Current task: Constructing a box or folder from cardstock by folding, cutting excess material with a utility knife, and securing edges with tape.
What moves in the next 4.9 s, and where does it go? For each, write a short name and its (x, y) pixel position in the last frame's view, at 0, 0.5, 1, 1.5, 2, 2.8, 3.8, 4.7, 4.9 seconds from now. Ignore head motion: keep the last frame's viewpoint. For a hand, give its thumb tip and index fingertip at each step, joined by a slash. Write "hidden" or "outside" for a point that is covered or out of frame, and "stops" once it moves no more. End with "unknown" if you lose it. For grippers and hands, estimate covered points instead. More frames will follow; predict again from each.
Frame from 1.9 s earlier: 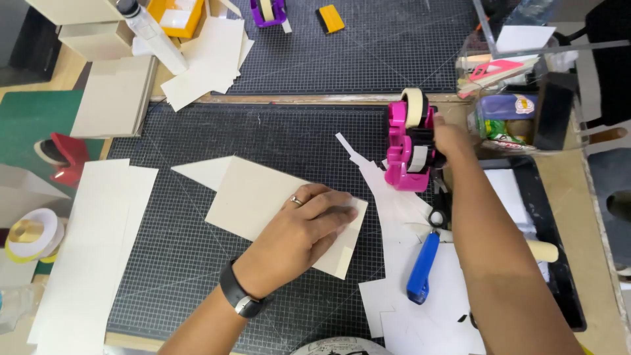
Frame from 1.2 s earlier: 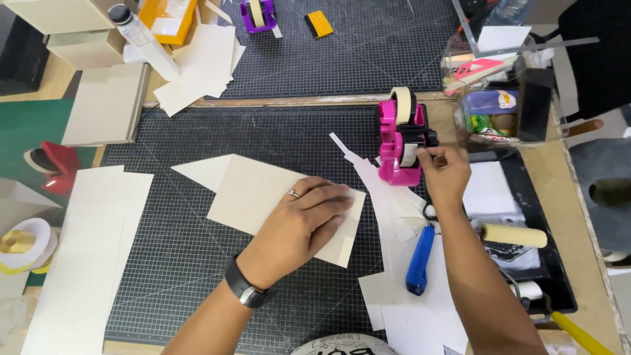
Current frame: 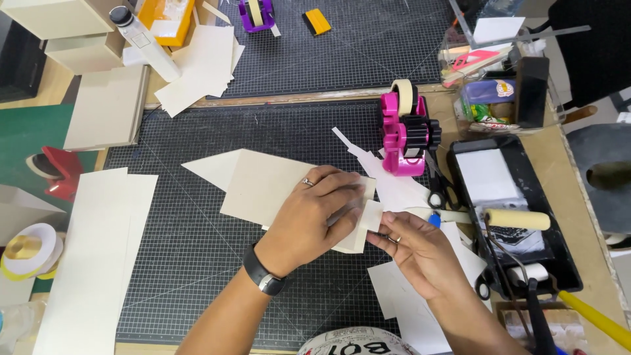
grey cardboard box: (291, 197) (292, 196) (293, 196) (291, 197) (293, 199) (294, 193) (294, 199) (300, 208) (298, 207)
left hand: (357, 214)/(363, 195) (362, 214)/(363, 194) (361, 212)/(364, 192) (365, 197)/(364, 190) (364, 205)/(364, 195) (374, 211)/(366, 193) (363, 199)/(365, 196) (358, 274)/(364, 198) (355, 266)/(354, 193)
right hand: (390, 219)/(388, 222) (389, 217)/(385, 215) (387, 216)/(385, 216) (388, 213)/(378, 214) (378, 213)/(370, 219) (369, 211)/(373, 209) (410, 287)/(414, 282) (445, 293)/(445, 292) (428, 274)/(431, 267)

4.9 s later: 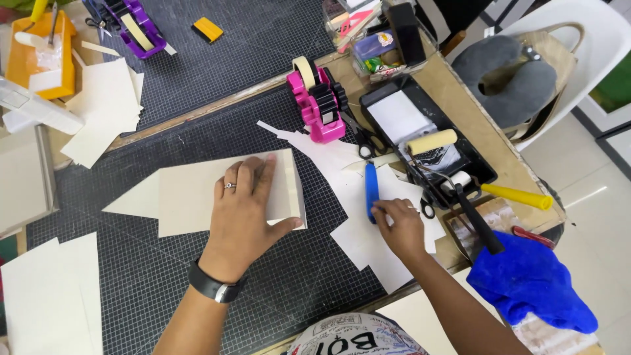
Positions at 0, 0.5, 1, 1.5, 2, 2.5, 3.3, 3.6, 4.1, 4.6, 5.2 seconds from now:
grey cardboard box: (229, 193) (227, 190) (228, 192) (230, 189) (220, 188) (221, 184) (225, 191) (201, 189) (176, 199) (167, 192) (169, 195)
red plastic scraper: hidden hidden hidden (388, 196) (385, 190) (278, 164) (276, 204) (289, 170) (229, 133) (191, 217) (202, 213)
pile of white paper scraps: (367, 207) (367, 207) (376, 206) (370, 205) (342, 220) stops
left hand: (299, 224)/(269, 158) (280, 213)/(270, 164) (291, 219)/(276, 164) (289, 225)/(276, 171) (309, 267)/(280, 216) (297, 173)/(294, 163) (293, 195)/(292, 184) (264, 196)/(262, 172) (218, 216)/(207, 174) (224, 214)/(222, 179) (226, 224)/(237, 193)
right hand: (373, 210)/(374, 205) (348, 223)/(348, 215) (391, 233)/(415, 210) (339, 227)/(350, 203) (383, 197)/(388, 188) (298, 171)/(272, 144) (294, 213)/(273, 192) (290, 175)/(293, 158) (230, 137)/(236, 125) (203, 216)/(203, 202) (212, 212)/(208, 198)

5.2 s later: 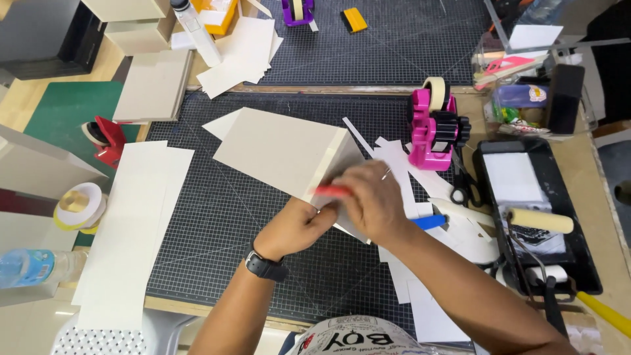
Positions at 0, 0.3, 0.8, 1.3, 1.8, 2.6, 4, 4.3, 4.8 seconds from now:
grey cardboard box: (294, 160) (293, 158) (291, 163) (306, 165) (321, 166) (308, 172) (315, 148) (302, 173) (307, 188)
red plastic scraper: (333, 191) (321, 205) (351, 148) (446, 217) (451, 264) stops
left hand: (329, 207)/(351, 185) (330, 208)/(343, 182) (331, 213)/(339, 184) (332, 213)/(339, 175) (362, 226)/(370, 229) (233, 202)/(229, 165) (360, 188)/(347, 182) (366, 179)/(355, 179) (370, 189)/(360, 176)
right hand: (335, 194)/(337, 180) (332, 202)/(325, 189) (349, 155)/(354, 147) (443, 211)/(461, 199) (355, 255)/(404, 183) (360, 217)/(377, 145) (333, 238)/(330, 223) (370, 219)/(362, 215) (379, 192)/(370, 177)

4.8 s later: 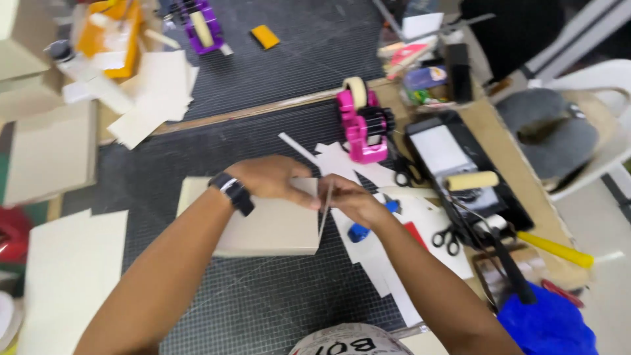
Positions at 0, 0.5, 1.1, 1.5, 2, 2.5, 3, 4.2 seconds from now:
grey cardboard box: (258, 219) (263, 225) (259, 222) (257, 220) (257, 216) (254, 219) (246, 216) (244, 218)
thin glue brush: hidden (460, 228) (494, 228) (477, 169) (463, 167) (460, 172) (420, 261) (412, 278)
left hand: (320, 203)/(308, 191) (351, 188)/(327, 190) (338, 190)/(328, 190) (336, 190)/(327, 188) (338, 188)/(328, 188) (335, 186)/(327, 186) (340, 188)/(335, 183) (335, 160)/(336, 186)
right hand: (331, 200)/(319, 188) (451, 238)/(463, 227) (481, 232)/(486, 225) (482, 165)/(478, 168) (463, 162)/(466, 168) (457, 167)/(458, 173) (402, 260)/(388, 248) (375, 266)/(364, 253)

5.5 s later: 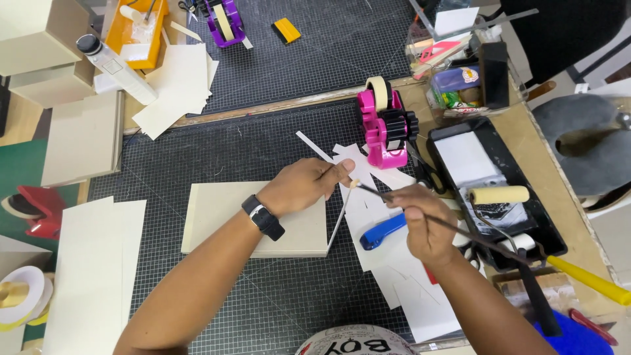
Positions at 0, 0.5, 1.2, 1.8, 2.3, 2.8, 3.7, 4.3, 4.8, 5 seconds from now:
grey cardboard box: (258, 219) (258, 218) (259, 218) (259, 219) (267, 219) (267, 219) (261, 215) (280, 225) (285, 226) (285, 227)
thin glue brush: (439, 221) (449, 217) (442, 266) (428, 232) (530, 245) (514, 256) hidden hidden hidden hidden
left hand: (352, 153)/(331, 195) (351, 151)/(333, 195) (351, 159)/(356, 188) (352, 153)/(333, 197) (322, 165)/(327, 157) (206, 166)/(210, 148) (336, 172)/(345, 152) (368, 228)/(392, 208) (366, 227)/(392, 215) (368, 229)/(394, 215)
right hand: (412, 210)/(391, 201) (412, 204)/(400, 198) (402, 249)/(396, 236) (403, 218)/(394, 211) (511, 228)/(505, 226) (492, 240)/(495, 234) outside (386, 353)/(320, 293) outside/(312, 307) outside/(313, 306)

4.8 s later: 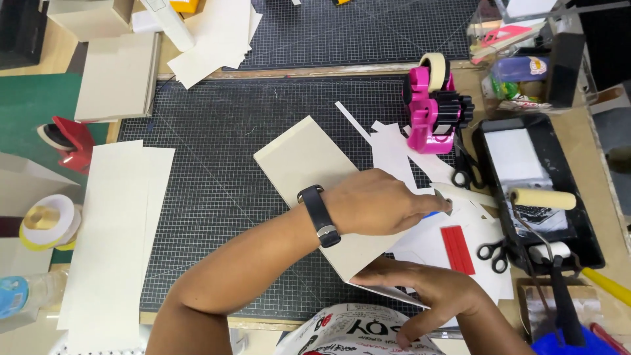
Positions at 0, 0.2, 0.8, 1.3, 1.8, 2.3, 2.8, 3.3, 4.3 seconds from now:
grey cardboard box: (327, 197) (328, 198) (326, 200) (332, 202) (336, 200) (332, 197) (330, 186) (338, 164) (337, 161)
left hand: (417, 211)/(445, 204) (419, 213)/(447, 203) (424, 214)/(451, 204) (430, 216)/(454, 206) (431, 214)/(454, 200) (429, 212)/(447, 197) (420, 203)/(449, 189) (415, 188)/(445, 167) (337, 246)/(344, 215)
right hand: (399, 345)/(351, 281) (393, 339)/(353, 280) (403, 325)/(387, 299) (419, 323)/(435, 321) outside outside (382, 266)/(382, 241) (367, 229)/(368, 197) (382, 220)/(374, 196)

